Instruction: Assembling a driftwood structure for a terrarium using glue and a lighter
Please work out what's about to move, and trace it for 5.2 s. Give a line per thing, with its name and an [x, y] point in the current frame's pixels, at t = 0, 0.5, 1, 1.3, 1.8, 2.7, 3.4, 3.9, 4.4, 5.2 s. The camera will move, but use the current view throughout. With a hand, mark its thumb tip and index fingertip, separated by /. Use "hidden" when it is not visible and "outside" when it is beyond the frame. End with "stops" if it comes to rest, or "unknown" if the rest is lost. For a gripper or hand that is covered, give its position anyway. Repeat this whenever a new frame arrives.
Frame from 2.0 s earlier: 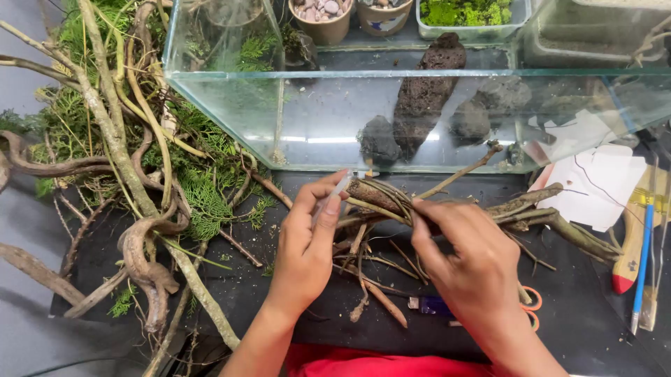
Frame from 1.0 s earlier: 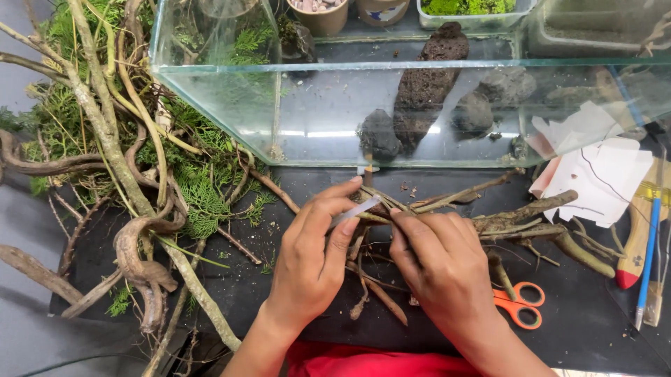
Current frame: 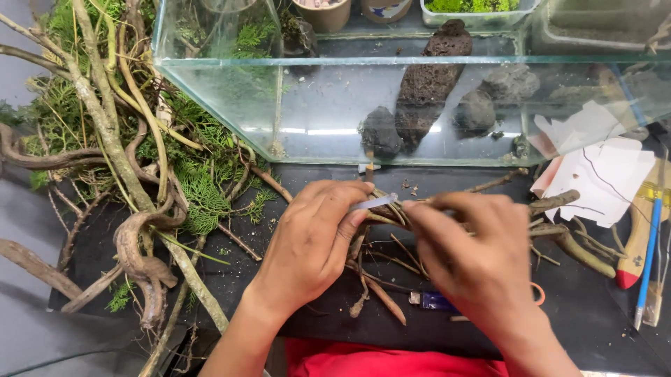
translucent glue stick: [372, 203] [350, 189] [352, 188] [356, 188] [354, 190] [367, 198] stops
left hand: [363, 212]/[369, 200] [342, 200]/[350, 192] [345, 198]/[356, 190] [349, 200]/[356, 194] [348, 201]/[353, 197] [360, 207]/[367, 189] [359, 209]/[366, 196] stops
right hand: [420, 223]/[410, 207] [392, 225]/[390, 201] [404, 232]/[390, 201] [404, 234]/[387, 200] [404, 229]/[386, 197] [402, 231]/[404, 204] [405, 230]/[391, 203] [404, 232]/[391, 201] [402, 227]/[394, 209] [391, 231]/[391, 200]

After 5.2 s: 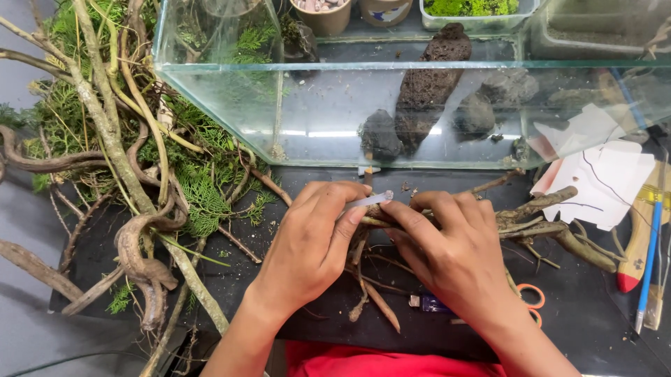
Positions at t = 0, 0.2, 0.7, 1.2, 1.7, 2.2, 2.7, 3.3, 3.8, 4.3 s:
translucent glue stick: [368, 201] [367, 201] [367, 201] [333, 213] [350, 207] [281, 213] [282, 227] [307, 220] stops
short pale twig: hidden hidden hidden hidden hidden [618, 244] [618, 244] [618, 244] [620, 256] [644, 239]
left hand: [360, 211]/[365, 198] [359, 211]/[364, 196] [359, 212]/[364, 197] [377, 227]/[349, 194] [401, 230]/[353, 195] [353, 225]/[295, 209] [318, 224]/[311, 208] [341, 214]/[344, 208] [345, 219]/[343, 191] [346, 221]/[344, 191]
right hand: [390, 233]/[390, 203] [391, 237]/[394, 200] [402, 238]/[399, 221] [460, 248]/[460, 236] [543, 266]/[547, 258] outside [606, 291]/[609, 286] [592, 276]/[600, 287] [612, 274]/[599, 242] [664, 243]/[658, 228]

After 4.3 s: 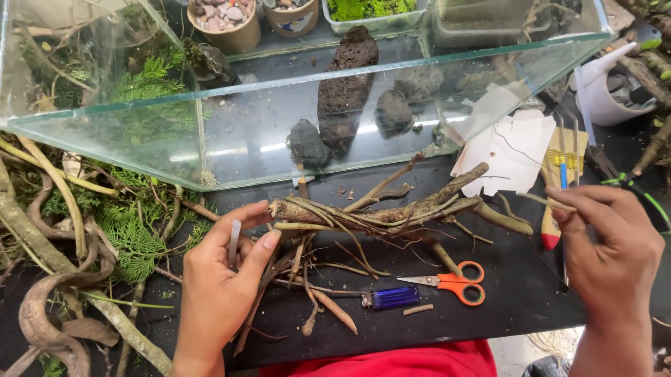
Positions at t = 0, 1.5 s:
translucent glue stick: [234, 241] [249, 227]
short pale twig: [544, 201] [530, 216]
right hand: [562, 201]/[556, 189] [534, 246]/[543, 228]

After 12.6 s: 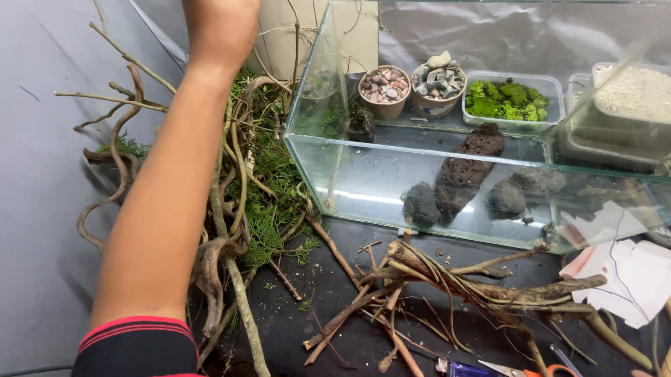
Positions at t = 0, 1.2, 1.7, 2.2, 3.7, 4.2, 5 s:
orange-handled scissors: [533, 373] [533, 373] [533, 373] [533, 373] [533, 373] [442, 243] [317, 64]

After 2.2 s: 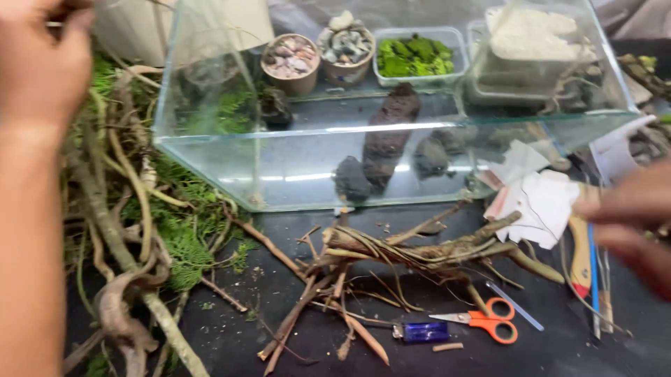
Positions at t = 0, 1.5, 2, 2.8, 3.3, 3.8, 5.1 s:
orange-handled scissors: [479, 319] [479, 319] [406, 215] [295, 55] [263, 49] [249, 43] [358, 18]
thin curly green twig: hidden [258, 24] [258, 24] [252, 27] [250, 27] hidden [245, 3]
left hand: [87, 18]/[95, 13] [226, 40]/[248, 12] [228, 47]/[246, 7] [234, 56]/outside [229, 56]/outside [227, 50]/outside [211, 32]/[212, 4]

